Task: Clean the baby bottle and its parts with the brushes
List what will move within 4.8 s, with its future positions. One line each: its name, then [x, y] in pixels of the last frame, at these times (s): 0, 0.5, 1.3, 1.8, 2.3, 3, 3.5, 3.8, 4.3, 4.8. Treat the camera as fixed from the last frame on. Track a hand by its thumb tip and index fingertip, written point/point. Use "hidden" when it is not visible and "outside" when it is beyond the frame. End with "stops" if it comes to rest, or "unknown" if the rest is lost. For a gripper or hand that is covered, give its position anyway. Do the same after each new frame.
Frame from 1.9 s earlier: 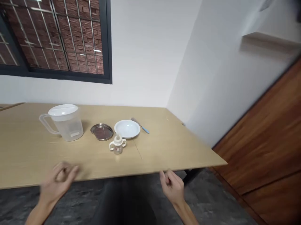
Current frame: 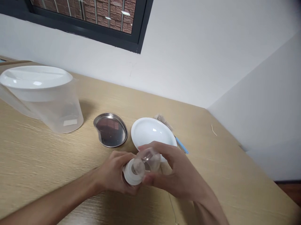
clear bottle cap: [150, 160] [173, 140] [162, 143] stops
white screw collar with nipple: [135, 171] [135, 169] [135, 168] [138, 166] [138, 165] [137, 167] [139, 168] [140, 168] [139, 167] [147, 159]
left hand: [136, 181]/[135, 172] [139, 181]/[142, 160] [140, 179]/[142, 160] [137, 181]/[138, 169] [138, 180]/[137, 169] [138, 184]/[138, 167] [140, 186]/[139, 169] [136, 182]/[139, 166] [139, 183]/[141, 164] [145, 191]/[145, 154]
right hand: [144, 176]/[142, 153] [166, 139]/[170, 130] [158, 145]/[159, 137] [128, 181]/[139, 163] [133, 181]/[137, 160] [126, 192]/[135, 146] [131, 204]/[136, 145] [140, 186]/[140, 146] [132, 189]/[138, 146] [148, 172]/[147, 142]

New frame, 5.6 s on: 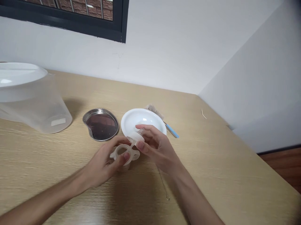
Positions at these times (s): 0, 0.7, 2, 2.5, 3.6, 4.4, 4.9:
white screw collar with nipple: [136, 137] [134, 142] [139, 139] [139, 139] [155, 122] [156, 130] [156, 127]
weighted bottle straw with disc: [132, 146] [128, 152] [131, 146] [130, 144] [131, 150] stops
left hand: [130, 152]/[131, 146] [128, 151]/[132, 153] [125, 152]/[128, 154] [125, 150]/[128, 151] [126, 156]/[130, 155] stops
right hand: [137, 142]/[136, 128] [133, 155]/[135, 127] [143, 134]/[139, 137] [145, 131]/[141, 137] [160, 121]/[157, 121] [155, 124]/[151, 120] [155, 126]/[154, 118]

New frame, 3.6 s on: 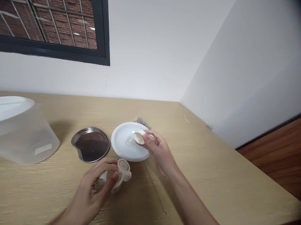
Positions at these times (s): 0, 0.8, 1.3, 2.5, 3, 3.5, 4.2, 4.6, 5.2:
white screw collar with nipple: [139, 137] [144, 143] [143, 140] [139, 147] [138, 148] stops
weighted bottle straw with disc: [122, 167] [122, 169] [121, 170] [120, 168] [121, 168] [143, 151] [151, 135] [148, 135] [148, 134]
left hand: [117, 175]/[121, 173] [117, 174]/[121, 171] [118, 175]/[121, 171] [118, 175]/[121, 168] [118, 174]/[122, 168] [120, 175]/[118, 162] [118, 176]/[118, 163] [120, 185]/[121, 164] [119, 192]/[122, 166]
right hand: [143, 135]/[142, 136] [142, 138]/[139, 134] [142, 140]/[142, 132] [140, 148]/[138, 145] [122, 184]/[121, 159] [158, 148]/[150, 136] [149, 130]/[153, 127] stops

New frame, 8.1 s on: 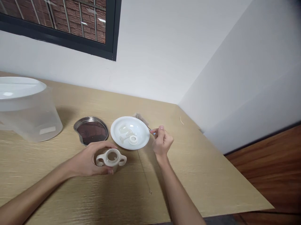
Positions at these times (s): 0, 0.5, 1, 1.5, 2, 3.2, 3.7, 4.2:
translucent pitcher with white lid: [31, 109] [31, 109] [31, 109] [31, 109] [31, 109] hidden hidden [65, 125]
left hand: [112, 170]/[118, 152] [112, 168]/[117, 145] [99, 141]/[105, 139] [96, 138]/[93, 147] [98, 142]/[93, 152] unknown
right hand: [162, 127]/[151, 133] [173, 126]/[160, 130] [168, 124]/[166, 122] [171, 119]/[166, 124] [152, 133]/[154, 133] [165, 128]/[162, 130] stops

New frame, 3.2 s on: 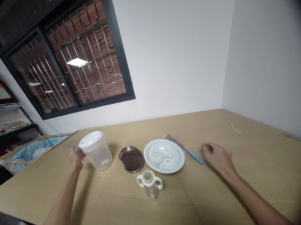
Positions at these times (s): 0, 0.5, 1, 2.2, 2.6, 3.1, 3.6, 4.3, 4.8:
translucent pitcher with white lid: hidden hidden [120, 157] [142, 160] [139, 159] [124, 148] [113, 140] [154, 135] [155, 141]

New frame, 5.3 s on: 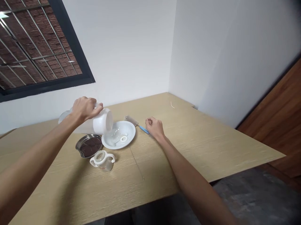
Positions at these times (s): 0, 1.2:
translucent pitcher with white lid: [89, 122] [100, 129]
left hand: [101, 105]/[93, 110] [109, 111]/[102, 117]

